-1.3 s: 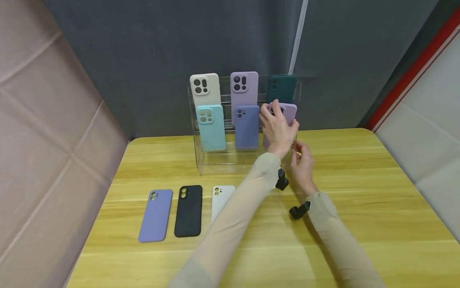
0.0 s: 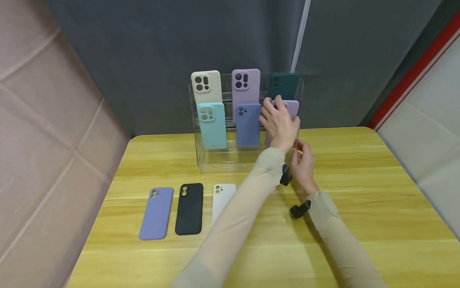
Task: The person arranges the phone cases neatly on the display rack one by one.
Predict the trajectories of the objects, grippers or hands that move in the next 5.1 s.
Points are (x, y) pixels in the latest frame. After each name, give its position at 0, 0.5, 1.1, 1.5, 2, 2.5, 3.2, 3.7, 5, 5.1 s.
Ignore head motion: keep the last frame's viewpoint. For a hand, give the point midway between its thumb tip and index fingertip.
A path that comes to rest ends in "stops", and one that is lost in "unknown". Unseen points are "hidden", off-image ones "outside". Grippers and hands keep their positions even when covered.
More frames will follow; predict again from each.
periwinkle blue phone case: (157, 213) (157, 213) (157, 213) (157, 213) (157, 213) (157, 213) (157, 213) (157, 212) (163, 205) (165, 204)
left hand: (290, 104) (292, 98) (273, 113) (255, 135) (230, 154) (202, 172) (169, 187) (164, 192) (169, 188) (171, 186)

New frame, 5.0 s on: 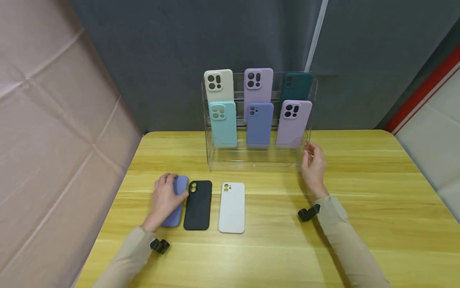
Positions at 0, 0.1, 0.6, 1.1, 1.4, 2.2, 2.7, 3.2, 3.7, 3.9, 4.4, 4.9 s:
periwinkle blue phone case: (173, 201) (175, 199) (183, 192) (193, 187) (198, 181) (216, 159) (226, 143) (227, 141) (229, 141) (229, 142) (230, 144) (228, 148)
left hand: (179, 184) (181, 183) (189, 175) (199, 169) (203, 163) (217, 140) (225, 125) (229, 124) (233, 126) (235, 127) (236, 132) (233, 135)

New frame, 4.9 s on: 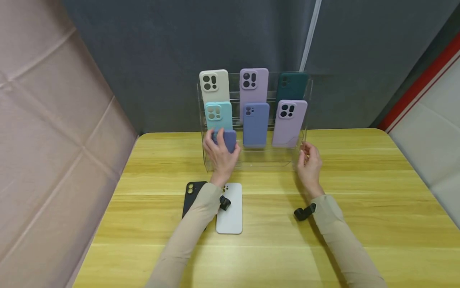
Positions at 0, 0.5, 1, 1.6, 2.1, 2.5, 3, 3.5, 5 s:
left hand: (230, 136) (227, 138) (225, 139) (219, 142) (210, 151) (204, 160) (202, 171) (204, 178) (203, 187)

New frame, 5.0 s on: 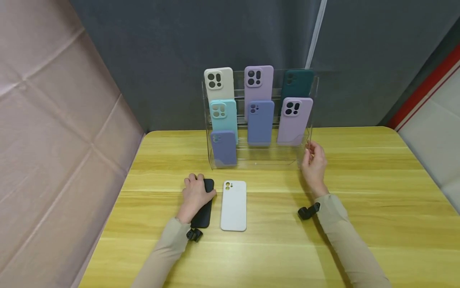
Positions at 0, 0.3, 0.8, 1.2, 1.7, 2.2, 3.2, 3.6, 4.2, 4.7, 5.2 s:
black phone case: (201, 203) (201, 202) (205, 199) (212, 197) (227, 190) (243, 175) (257, 139) (258, 143) stops
left hand: (208, 185) (209, 182) (213, 180) (221, 176) (236, 170) (252, 156) (264, 122) (264, 127) (265, 128) (263, 131) (262, 131)

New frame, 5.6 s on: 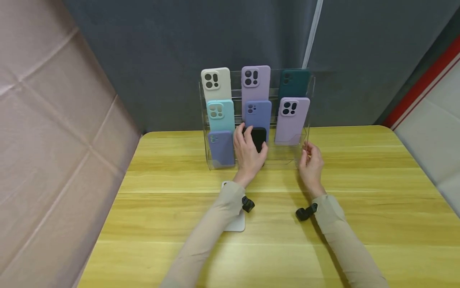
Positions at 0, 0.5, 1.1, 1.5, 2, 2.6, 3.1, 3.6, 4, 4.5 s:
white phone case: (232, 206) (232, 206) (232, 206) (232, 206) (232, 206) (232, 206) (232, 205) (232, 206) (232, 200) (240, 186)
left hand: (258, 134) (252, 138) (242, 157) (236, 170) (236, 185) (235, 196) (236, 195) (236, 194) (236, 186) (243, 171)

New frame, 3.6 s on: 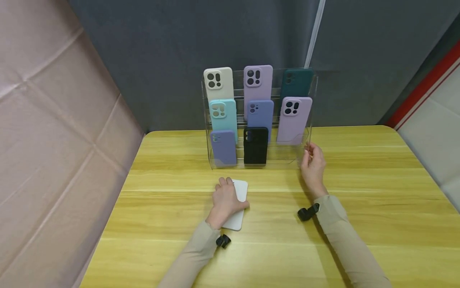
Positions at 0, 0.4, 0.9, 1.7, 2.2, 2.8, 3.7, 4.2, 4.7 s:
white phone case: (234, 205) (234, 199) (242, 185) (266, 161) (279, 146) (288, 139) (292, 144) (290, 145) (289, 146)
left hand: (237, 194) (238, 185) (245, 171) (270, 147) (284, 133) (294, 127) (297, 133) (296, 136) (293, 136)

